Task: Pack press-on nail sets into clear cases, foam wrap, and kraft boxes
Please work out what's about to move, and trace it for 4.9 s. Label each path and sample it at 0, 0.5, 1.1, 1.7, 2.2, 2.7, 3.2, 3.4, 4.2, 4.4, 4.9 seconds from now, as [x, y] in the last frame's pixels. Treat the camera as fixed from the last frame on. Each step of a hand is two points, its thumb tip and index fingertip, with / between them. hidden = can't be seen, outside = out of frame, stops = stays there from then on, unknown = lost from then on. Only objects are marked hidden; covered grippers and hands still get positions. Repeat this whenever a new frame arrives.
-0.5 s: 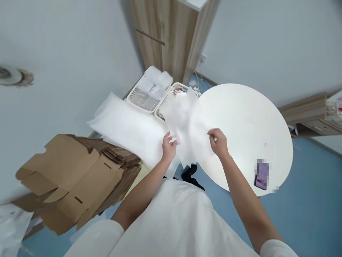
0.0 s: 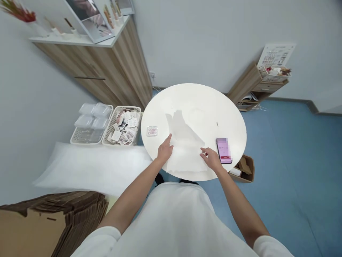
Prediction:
clear case of pink press-on nails: [152, 131] [152, 131] [152, 131] [152, 131] [152, 131] [156, 132] [186, 143] [189, 150] [189, 153] stops
left hand: [173, 147]/[171, 135] [178, 147]/[173, 137] [186, 163]/[183, 152] [184, 159]/[181, 147] [152, 137]/[146, 133] [151, 134]/[152, 133] [179, 144]/[182, 145] [184, 150]/[186, 152] [186, 172]/[186, 165] [188, 173]/[187, 166] [185, 160]/[186, 161]
right hand: [202, 154]/[200, 150] [205, 159]/[203, 155] [201, 161]/[200, 153] [199, 157]/[199, 150] [169, 142]/[167, 137] [161, 140]/[161, 132] [194, 155]/[191, 147] [198, 160]/[193, 152] [194, 170]/[193, 166] [195, 166]/[194, 166] [197, 164]/[195, 160]

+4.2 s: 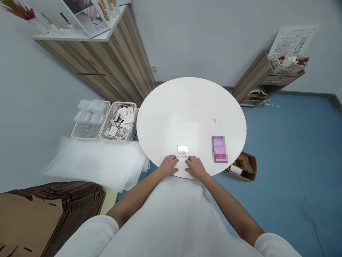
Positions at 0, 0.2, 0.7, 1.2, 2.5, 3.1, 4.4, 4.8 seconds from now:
clear case of pink press-on nails: [183, 151] [183, 151] [183, 151] [183, 150] [184, 160] hidden hidden hidden
left hand: [178, 169]/[179, 162] [179, 170]/[179, 163] [177, 157]/[179, 158] [175, 150]/[179, 149] [182, 167]/[182, 160] [182, 168]/[184, 153] [174, 146]/[172, 145] [181, 155]/[183, 144]
right hand: [186, 168]/[186, 164] [188, 163]/[187, 164] [189, 162]/[188, 158] [191, 153]/[187, 149] [187, 170]/[183, 165] [189, 162]/[185, 161] [195, 147]/[192, 143] [187, 156]/[186, 149]

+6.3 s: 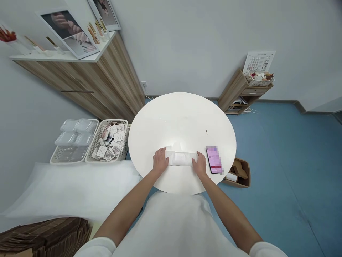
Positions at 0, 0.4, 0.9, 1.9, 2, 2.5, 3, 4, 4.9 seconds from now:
white foam wrap sheet: [180, 157] [180, 157] [180, 157] [174, 155] [174, 155] [172, 156] [176, 154] [176, 158] [177, 163]
left hand: [168, 158]/[167, 149] [180, 171]/[183, 161] [182, 174]/[185, 160] [182, 174]/[184, 162] [181, 174]/[183, 163] [170, 164]/[159, 163] [176, 163]/[176, 162] [175, 178]/[178, 166] [174, 164]/[172, 163]
right hand: [194, 160]/[197, 154] [188, 169]/[192, 164] [188, 158]/[194, 155] [182, 158]/[180, 156] [183, 159]/[180, 155] [181, 164]/[178, 156] [180, 166]/[177, 159] [180, 167]/[181, 159] [180, 161]/[182, 165]

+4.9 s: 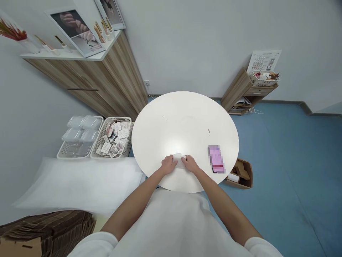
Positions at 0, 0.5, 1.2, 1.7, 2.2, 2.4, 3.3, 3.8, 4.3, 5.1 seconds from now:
white foam wrap sheet: [179, 161] [178, 160] [177, 161] [165, 157] [144, 140] stops
kraft cardboard box blank: [16, 248] [16, 248] [16, 248] [16, 248] [16, 248] [16, 248] [16, 248] [16, 248] outside outside
left hand: [176, 162]/[174, 161] [172, 162]/[169, 159] [174, 165]/[170, 161] [160, 162]/[160, 160] [139, 147]/[139, 144] [137, 145]/[138, 142] [139, 167]/[139, 162] [108, 227]/[109, 219] outside outside
right hand: [182, 159]/[184, 163] [186, 164]/[187, 159] [183, 165]/[185, 163] [172, 161]/[172, 158] [149, 146]/[150, 143] [147, 145]/[149, 142] [154, 164]/[156, 159] [121, 194]/[121, 193] [29, 247]/[10, 247] outside/[1, 250]

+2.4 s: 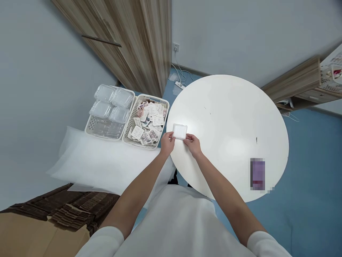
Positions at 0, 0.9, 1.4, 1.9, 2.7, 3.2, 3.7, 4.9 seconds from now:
kraft cardboard box blank: [37, 237] [37, 237] [37, 237] [47, 249] [44, 246] [31, 254] outside [205, 173]
left hand: [174, 138]/[174, 133] [178, 166]/[178, 160] [153, 227]/[152, 217] outside outside outside outside [177, 190]/[175, 183]
right hand: [185, 140]/[186, 135] [194, 167]/[195, 160] [163, 195]/[160, 190] [79, 234]/[61, 232] [48, 247]/[53, 235] outside outside [250, 192]/[250, 174]

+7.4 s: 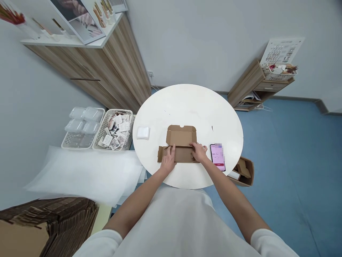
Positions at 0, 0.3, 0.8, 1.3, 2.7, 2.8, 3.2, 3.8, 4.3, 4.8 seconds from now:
left hand: [175, 163]/[174, 146] [175, 163]/[175, 141] [173, 168]/[177, 144] [177, 165]/[175, 144] [163, 156]/[165, 149] [167, 155]/[166, 146] [168, 155]/[164, 151] [166, 151]/[165, 152] [168, 156]/[165, 155] [168, 158]/[163, 154]
right hand: [195, 152]/[190, 145] [196, 151]/[188, 145] [199, 152]/[189, 147] [187, 165]/[184, 147] [186, 164]/[181, 148] [186, 164]/[181, 148] [186, 164]/[181, 148] [186, 165]/[181, 150] [186, 168]/[181, 150] [186, 168]/[181, 150]

